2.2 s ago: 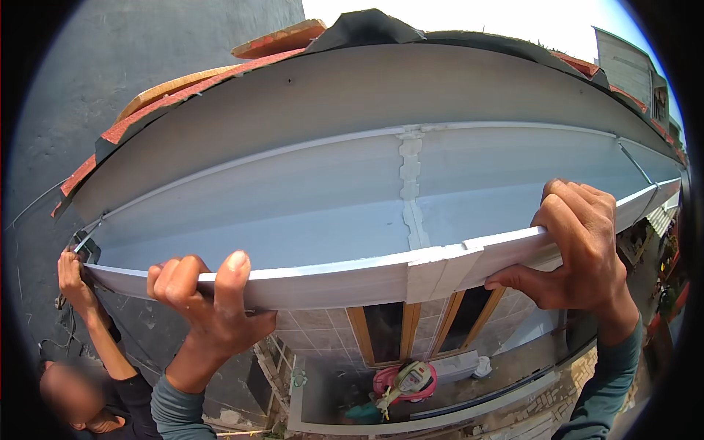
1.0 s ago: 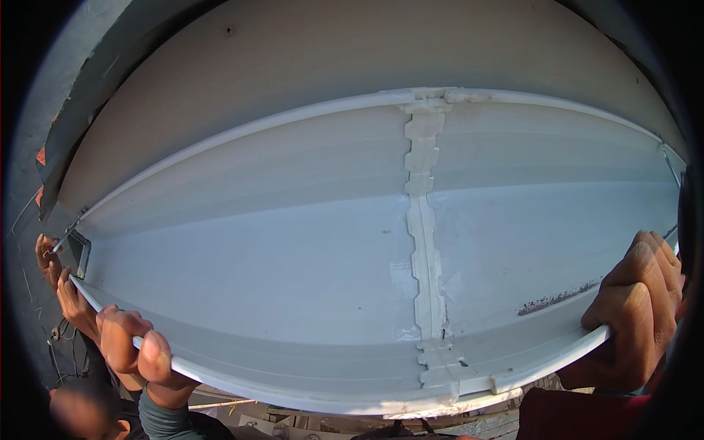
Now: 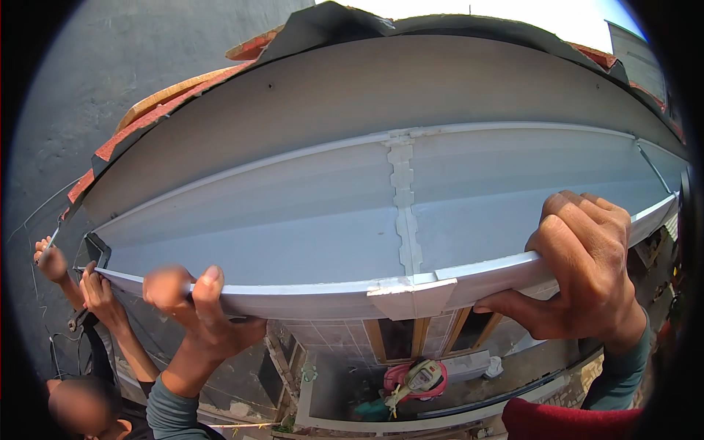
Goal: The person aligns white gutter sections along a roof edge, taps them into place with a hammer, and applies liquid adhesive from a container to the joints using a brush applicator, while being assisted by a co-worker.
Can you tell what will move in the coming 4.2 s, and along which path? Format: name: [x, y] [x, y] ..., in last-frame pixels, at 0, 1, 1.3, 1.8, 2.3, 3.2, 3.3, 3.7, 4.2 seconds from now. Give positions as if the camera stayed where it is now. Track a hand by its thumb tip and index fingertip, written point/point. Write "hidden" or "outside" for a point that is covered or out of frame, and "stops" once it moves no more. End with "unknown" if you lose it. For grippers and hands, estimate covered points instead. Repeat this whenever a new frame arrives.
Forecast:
white gutter section with dark end cap: [231, 236] [179, 272] [186, 256] [174, 248] [173, 241] [173, 237] [169, 238] [168, 239] [161, 231]
white gutter section with joint connector: [533, 203] [573, 221] [559, 190] [590, 155] [585, 146] [594, 170] [590, 168] [588, 150] [589, 143]
left hand: [254, 295]/[203, 267] [272, 263]/[244, 197] [271, 254]/[232, 200] [192, 248]/[158, 207] [180, 245]/[152, 200] [182, 246]/[154, 200] [180, 246]/[150, 200] [179, 243]/[153, 198] [170, 236]/[141, 181]
right hand: [482, 303]/[543, 259] [500, 155]/[523, 174] [520, 122]/[525, 131] [544, 93]/[547, 105] [555, 79]/[550, 69] [551, 90]/[557, 106] [551, 88]/[555, 100] [549, 82]/[546, 79] [547, 71]/[549, 82]

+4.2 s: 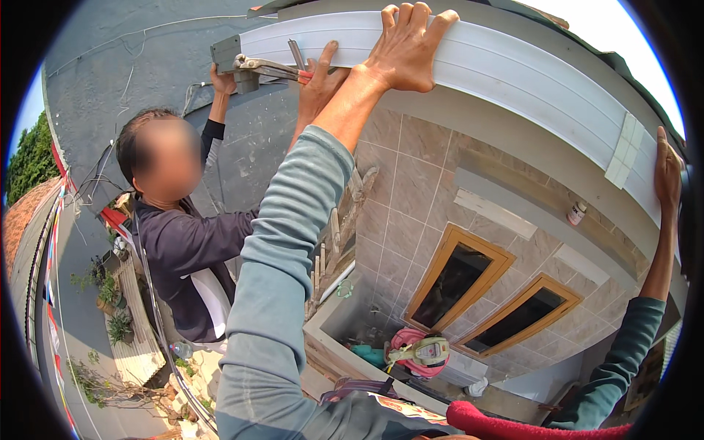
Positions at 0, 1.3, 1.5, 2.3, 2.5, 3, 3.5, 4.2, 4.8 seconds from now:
white gutter section with dark end cap: [424, 53] [434, 59] [431, 66] [413, 55] [417, 52] [428, 65] [433, 58] [440, 65] [408, 35]
white gutter section with joint connector: [668, 189] [672, 218] [672, 214] [670, 200] [674, 204] [663, 205] [665, 208] [678, 223] [679, 228]
left hand: [423, 62]/[445, 13] [418, 77]/[445, 26] [415, 76]/[440, 28] [351, 65]/[383, 13] [352, 53]/outside [271, 24]/[274, 44] [275, 24]/[272, 34] [268, 27]/[273, 34] [244, 31]/[256, 37]
right hand: [660, 133]/[659, 144] [652, 129]/[657, 163] [649, 125]/[651, 154] [661, 136]/[662, 160] [665, 141]/[666, 168] [664, 151]/[662, 169] [664, 148]/[666, 174] [656, 132]/[659, 167] [653, 133]/[653, 164]

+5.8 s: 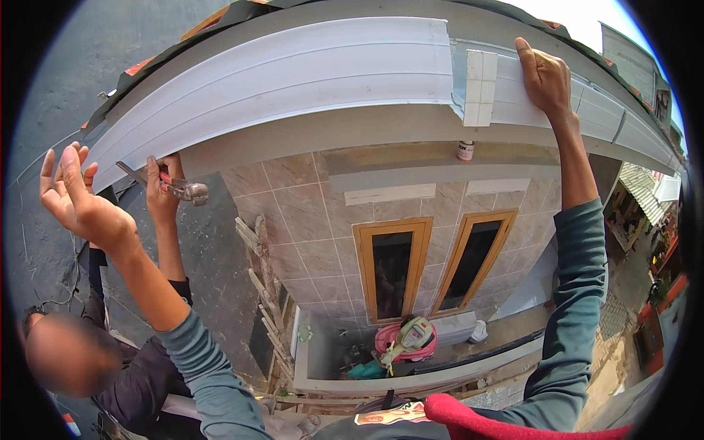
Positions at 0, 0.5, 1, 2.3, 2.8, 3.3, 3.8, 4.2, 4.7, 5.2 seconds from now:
white gutter section with dark end cap: [259, 88] [267, 80] [265, 78] [255, 68] [218, 56] [218, 56] [218, 56] [251, 55] [271, 33] [265, 19]
white gutter section with joint connector: [583, 110] [585, 109] [580, 106] [578, 103] [562, 102] [554, 107] [552, 108] [560, 105] [561, 100] [557, 98]
left hand: [86, 147]/[70, 140] [362, 104]/[348, 106] [328, 105]/[326, 77] [457, 73]/[435, 53] [443, 50]/[437, 48] [442, 62]/[432, 74] [452, 63]/[446, 67] [434, 58]/[424, 49] [433, 63]/[428, 26] [447, 63]/[451, 29]
right hand: [517, 40]/[537, 71] [518, 40]/[537, 73] [515, 40]/[536, 75] [519, 38]/[542, 73] [502, 45]/[495, 28] [479, 59]/[483, 56] [485, 63]/[483, 58] [503, 53]/[507, 50] [520, 46]/[526, 78] [516, 45]/[511, 70]

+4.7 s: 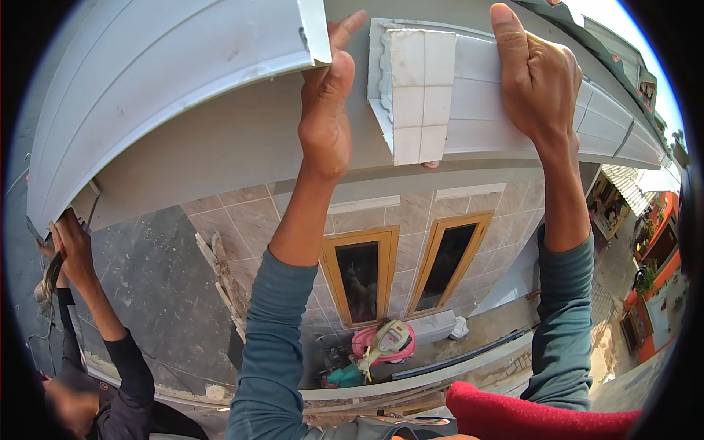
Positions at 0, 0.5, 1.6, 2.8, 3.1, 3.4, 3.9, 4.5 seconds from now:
white gutter section with dark end cap: [148, 66] [101, 77] stops
white gutter section with joint connector: [561, 110] [552, 106] [539, 119] [576, 118] [594, 114] [607, 114] [531, 75] [440, 83]
left hand: [352, 66]/[355, 8] [376, 62]/[391, 9] [338, 49]/[371, 31] [436, 178]/[397, 126] [462, 164]/[426, 151] [424, 127]/[396, 86] [366, 102]/[364, 96] [308, 131]/[280, 74]
right hand: [501, 28]/[509, 75] [496, 27]/[488, 64] [476, 28]/[487, 78] [513, 23]/[538, 85] [526, 14]/[554, 81] [547, 13]/[543, 34] [544, 194]/[557, 165] [476, 144]/[477, 114]

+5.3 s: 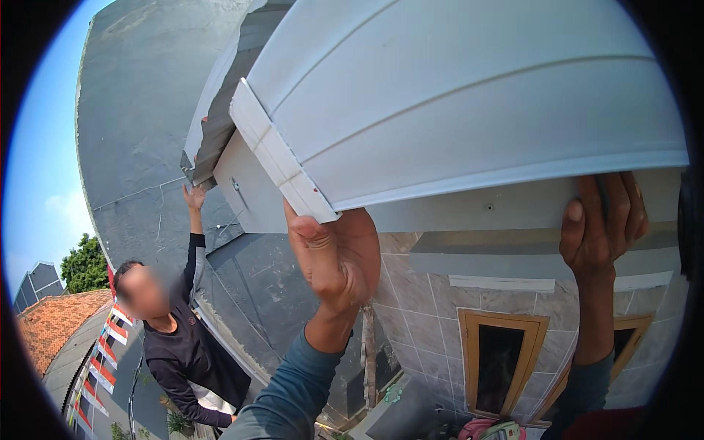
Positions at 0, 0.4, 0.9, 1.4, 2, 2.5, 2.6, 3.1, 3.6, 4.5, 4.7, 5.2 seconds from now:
white gutter section with joint connector: [528, 99] [648, 96] hidden outside outside hidden hidden hidden hidden hidden hidden hidden
left hand: [294, 225]/[303, 155] [326, 264]/[325, 137] [425, 186]/[400, 142] [432, 187]/[412, 167] [406, 160]/[435, 144] [418, 187]/[425, 149] [417, 187]/[427, 149] [356, 209]/[413, 137] [412, 168]/[445, 131] [587, 192]/[578, 71] [615, 175]/[597, 62] [396, 167]/[456, 139]
right hand: [582, 201]/[580, 153] [610, 247]/[613, 222] outside outside outside [535, 39]/[525, 21] [533, 37]/[524, 25] [523, 36]/[513, 31] [523, 39]/[515, 33] outside outside outside

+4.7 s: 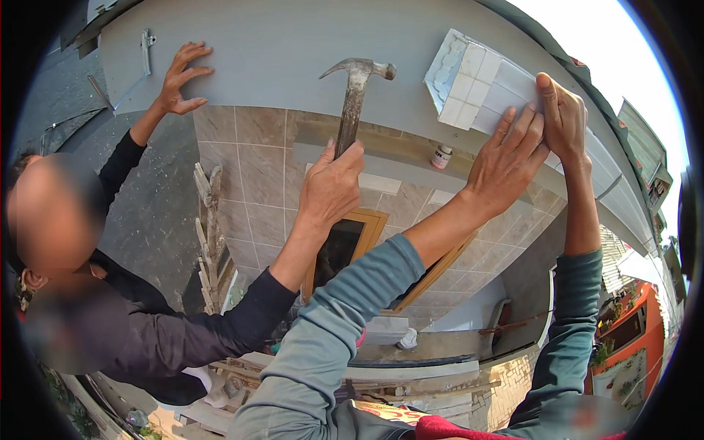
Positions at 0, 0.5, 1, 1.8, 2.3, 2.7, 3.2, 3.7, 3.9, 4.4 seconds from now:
left hand: [530, 157]/[545, 140] [432, 97]/[454, 97] [439, 102]/[463, 100] stops
right hand: [536, 73]/[542, 100] [542, 68]/[548, 100] [550, 69]/[558, 106] [554, 68]/[560, 106] [555, 72]/[561, 110] stops

